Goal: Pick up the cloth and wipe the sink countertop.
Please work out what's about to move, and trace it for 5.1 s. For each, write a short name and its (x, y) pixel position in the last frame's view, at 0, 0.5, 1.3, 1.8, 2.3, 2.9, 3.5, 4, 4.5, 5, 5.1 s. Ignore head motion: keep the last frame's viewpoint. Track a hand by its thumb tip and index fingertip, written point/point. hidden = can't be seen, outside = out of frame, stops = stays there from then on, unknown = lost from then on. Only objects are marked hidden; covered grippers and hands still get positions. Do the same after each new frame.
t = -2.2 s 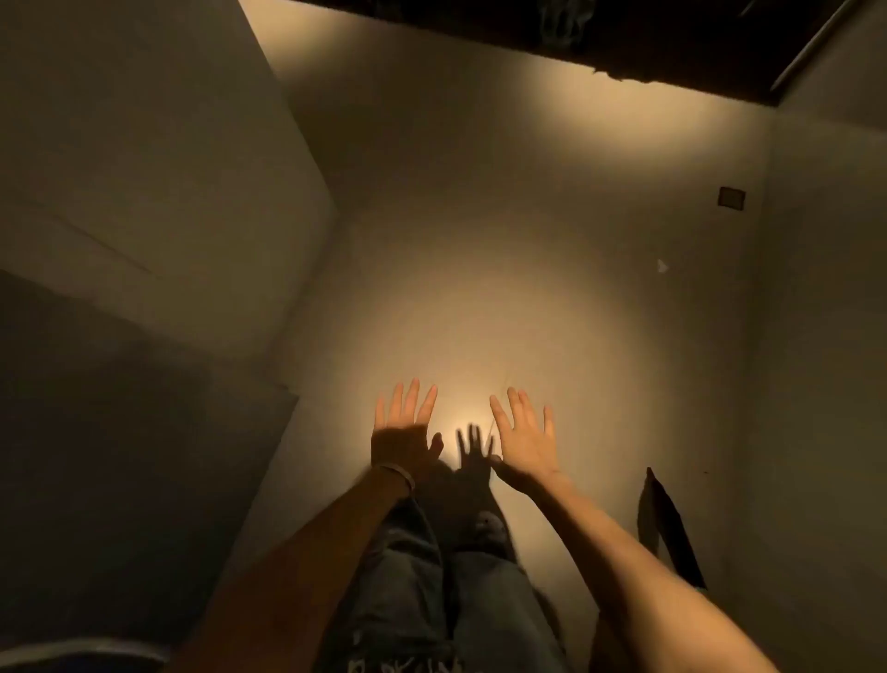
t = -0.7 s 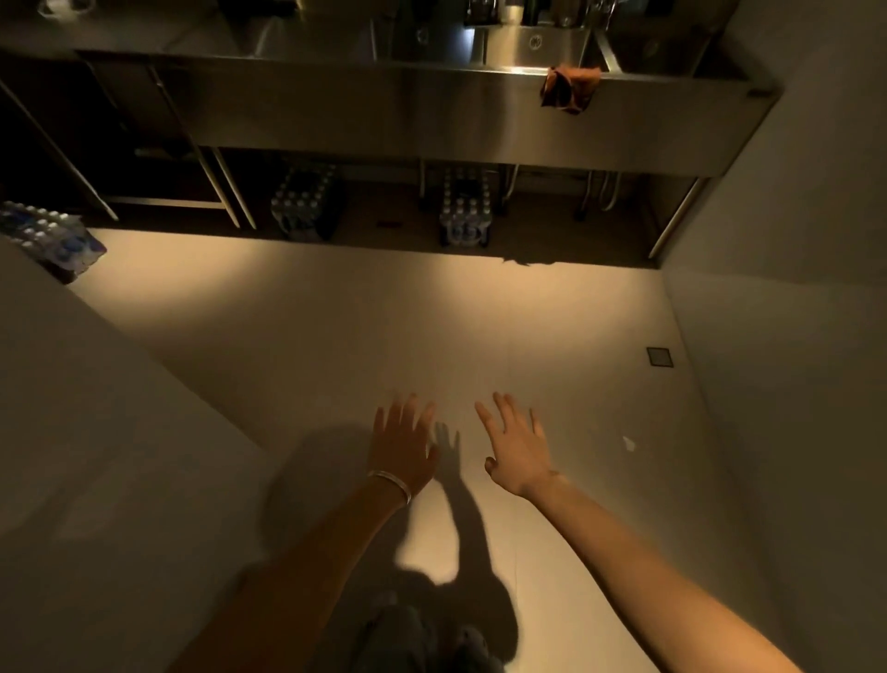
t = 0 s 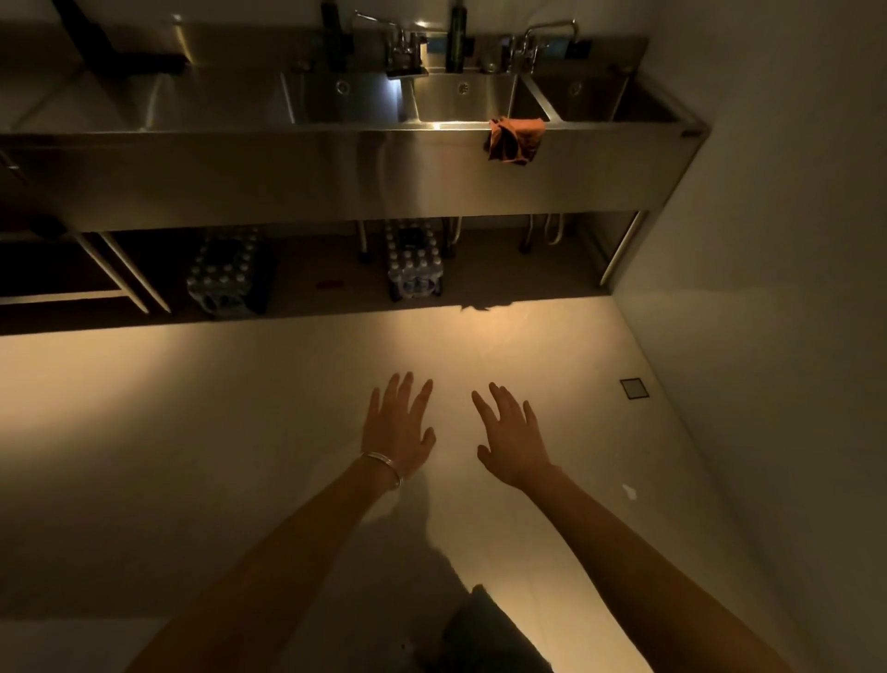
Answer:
orange-red cloth: (514, 140) (514, 140) (514, 140) (514, 140) (514, 140) (514, 138) (468, 133) (400, 130) (406, 131) (415, 138) (414, 138)
left hand: (436, 421)/(428, 373) (461, 319)/(453, 284) (476, 221)/(472, 197) (467, 182)/(465, 160) (485, 142)/(484, 121) (482, 133)/(482, 116) (428, 134)/(429, 115) (365, 124)/(365, 106) (372, 123)/(372, 104) (371, 127)/(368, 109) (365, 130)/(360, 114)
right hand: (477, 440)/(478, 385) (488, 338)/(488, 299) (496, 233)/(497, 205) (496, 191)/(498, 165) (506, 145)/(508, 122) (502, 134)/(501, 118) (463, 133)/(457, 121) (393, 108)/(392, 97) (384, 125)/(389, 115) (397, 126)/(398, 122) (395, 124)/(399, 123)

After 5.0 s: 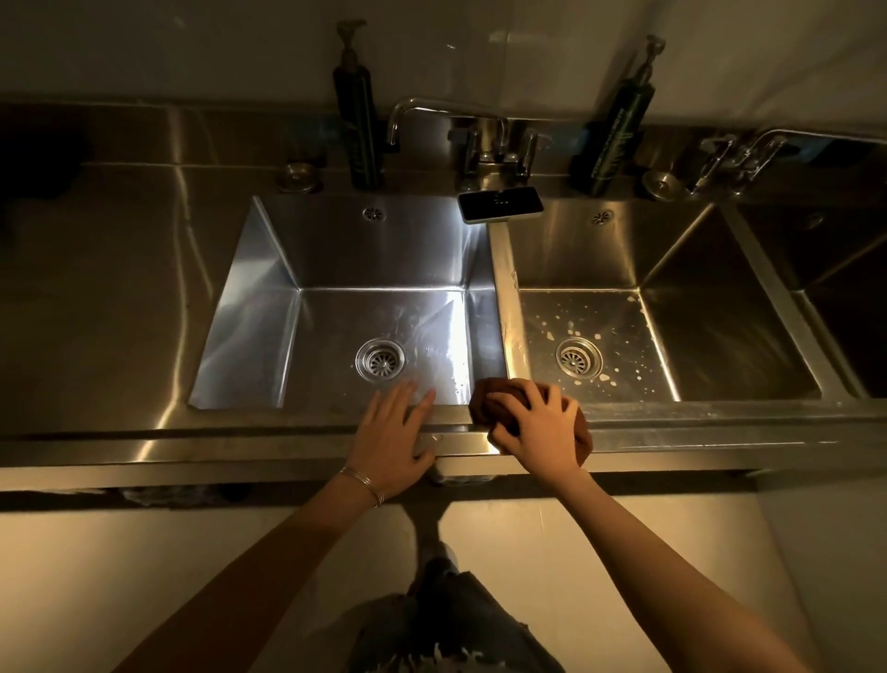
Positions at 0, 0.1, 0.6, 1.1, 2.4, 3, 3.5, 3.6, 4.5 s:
orange-red cloth: (524, 413) (522, 416) (495, 422) (373, 428) (316, 434) (309, 436) (470, 437) (457, 438) (538, 354)
left hand: (436, 441)/(433, 383) (422, 447)/(413, 389) (343, 457)/(340, 394) (181, 452)/(193, 403) (192, 458)/(202, 393) (187, 456)/(205, 393) (273, 464)/(283, 392) (312, 465)/(317, 392) (468, 449)/(452, 398)
right hand: (495, 424)/(496, 398) (492, 423)/(498, 402) (453, 421)/(471, 402) (313, 430)/(329, 402) (252, 434)/(271, 418) (247, 437)/(266, 424) (423, 423)/(446, 412) (408, 429)/(429, 415) (509, 350)/(521, 331)

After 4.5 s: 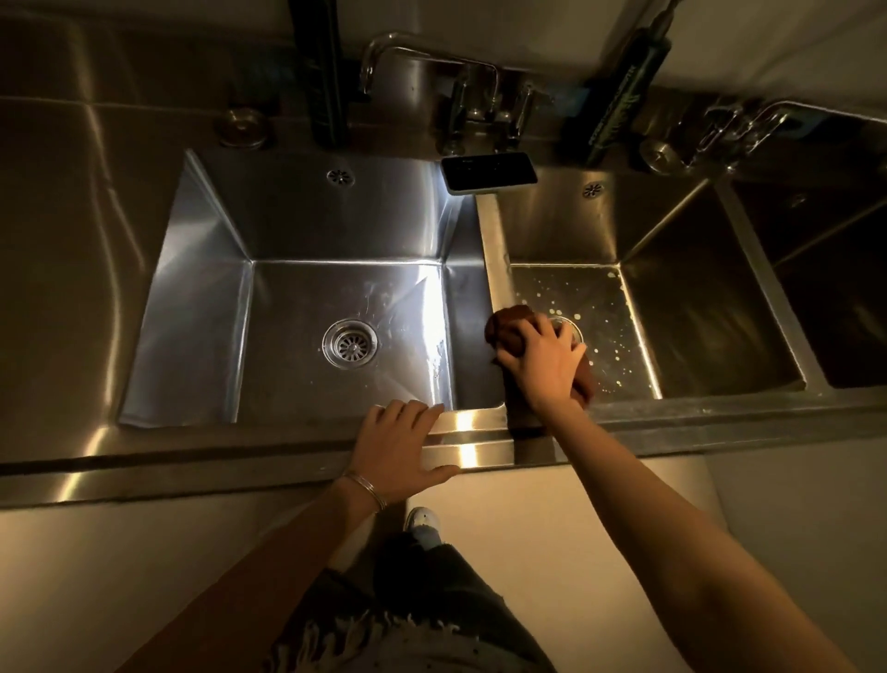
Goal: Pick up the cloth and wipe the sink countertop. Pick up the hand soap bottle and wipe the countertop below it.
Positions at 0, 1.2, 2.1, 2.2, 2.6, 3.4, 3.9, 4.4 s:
orange-red cloth: (529, 347) (516, 287) (512, 291) (522, 323) (524, 412) (281, 437) (307, 424) (377, 239)
left hand: (461, 463)/(439, 402) (494, 431)/(465, 410) (492, 432)/(463, 411) (490, 432)/(464, 407) (392, 458)/(377, 401) (77, 457)/(78, 402) (129, 440)/(127, 389) (280, 253)/(281, 203)
right hand: (502, 346)/(514, 324) (500, 285)/(500, 264) (497, 291)/(500, 267) (508, 330)/(508, 306) (501, 439)/(500, 411) (245, 470)/(255, 430) (280, 444)/(280, 405) (352, 247)/(360, 220)

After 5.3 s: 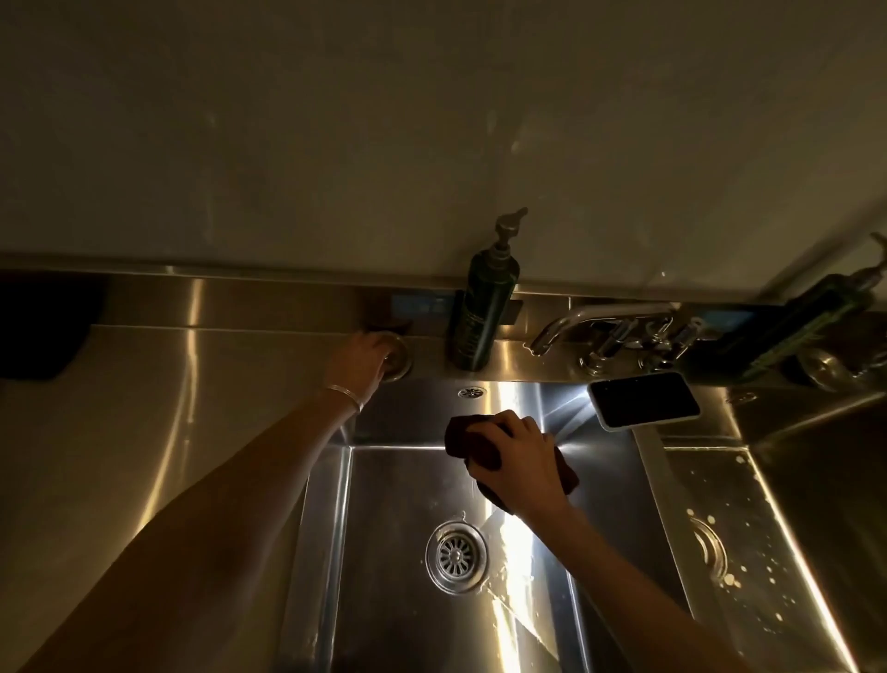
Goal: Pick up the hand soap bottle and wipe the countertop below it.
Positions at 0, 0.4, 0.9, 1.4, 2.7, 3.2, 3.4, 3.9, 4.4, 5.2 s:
orange-red cloth: (496, 451) (444, 405) (369, 369) (404, 400) (547, 421) (527, 378) (536, 368) (491, 370) (454, 360) (435, 365)
dark green pump soap bottle: (484, 303) (484, 303) (484, 303) (484, 303) (494, 288) (421, 279) (401, 289) (363, 378) (333, 430) (359, 442)
round metal sink stopper: (387, 357) (364, 365) (262, 376) (297, 355) (336, 353) stops
left hand: (380, 365)/(389, 349) (357, 378)/(359, 363) (254, 390)/(256, 377) (293, 357)/(301, 343) (514, 326)/(475, 282) (446, 307)/(412, 262) (425, 317)/(397, 269) (385, 400)/(359, 355) (358, 445)/(329, 411) (380, 466)/(348, 427)
right hand: (469, 459)/(472, 428) (419, 405)/(426, 379) (338, 375)/(342, 350) (378, 398)/(389, 379) (521, 419)/(532, 394) (513, 370)/(535, 351) (527, 354)/(554, 339) (472, 368)/(477, 344) (436, 353)/(437, 336) (409, 370)/(407, 344)

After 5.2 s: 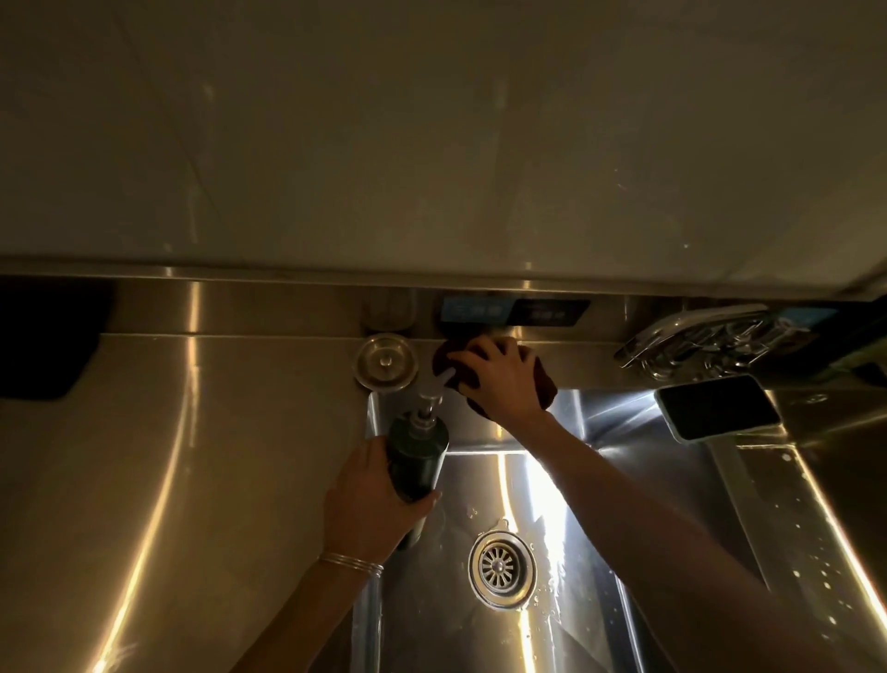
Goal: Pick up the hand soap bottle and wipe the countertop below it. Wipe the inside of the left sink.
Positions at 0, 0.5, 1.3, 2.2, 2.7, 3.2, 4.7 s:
orange-red cloth: (488, 372) (512, 376) (519, 546) (586, 519) (583, 520) (593, 528) outside
dark green pump soap bottle: (416, 465) (428, 469) (456, 434) (484, 337) (491, 301) (489, 305) (491, 336)
left hand: (442, 493)/(402, 447) (453, 495)/(415, 449) (484, 443)/(439, 398) (502, 359)/(460, 308) (512, 327)/(468, 280) (505, 337)/(454, 292) outside
right hand: (460, 379)/(455, 349) (496, 383)/(492, 353) (511, 566)/(515, 518) (583, 531)/(590, 494) (577, 526)/(583, 492) (585, 539)/(590, 499) outside

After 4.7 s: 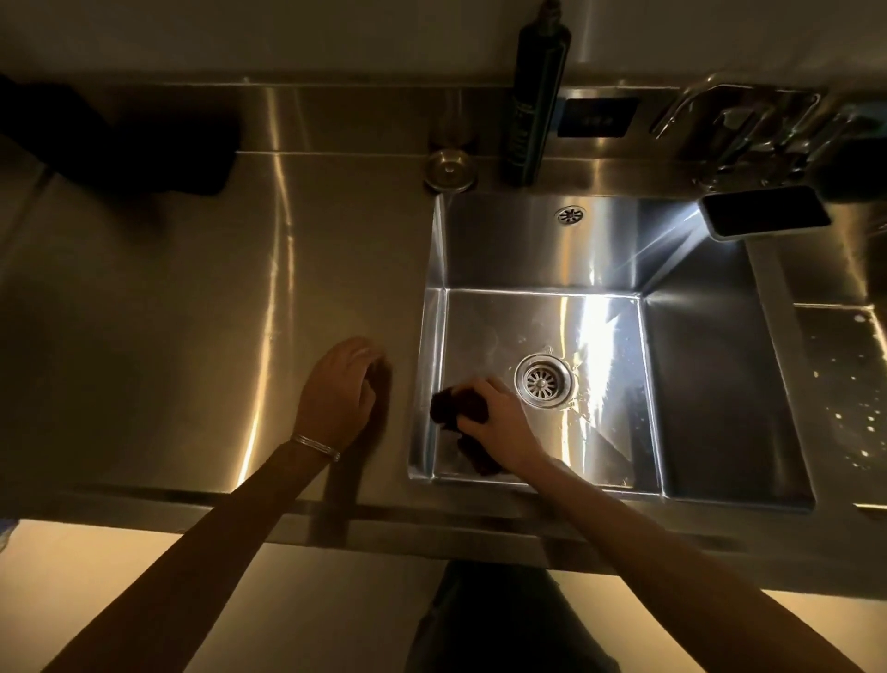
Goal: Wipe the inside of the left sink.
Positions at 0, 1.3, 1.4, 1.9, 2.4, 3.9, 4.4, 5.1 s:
orange-red cloth: (464, 420) (485, 370) (488, 363) (476, 356) (442, 285) (442, 295) (442, 314) (437, 350)
left hand: (363, 387)/(373, 355) (412, 329)/(397, 289) (427, 306)/(414, 264) (430, 295)/(421, 253) (428, 285)/(421, 254) (424, 279)/(422, 254) stops
right hand: (458, 419)/(455, 392) (479, 367)/(481, 342) (483, 358)/(488, 337) (469, 389)/(463, 345) (447, 301)/(454, 264) (448, 301)/(447, 269) (447, 325)/(447, 290) (432, 363)/(434, 328)

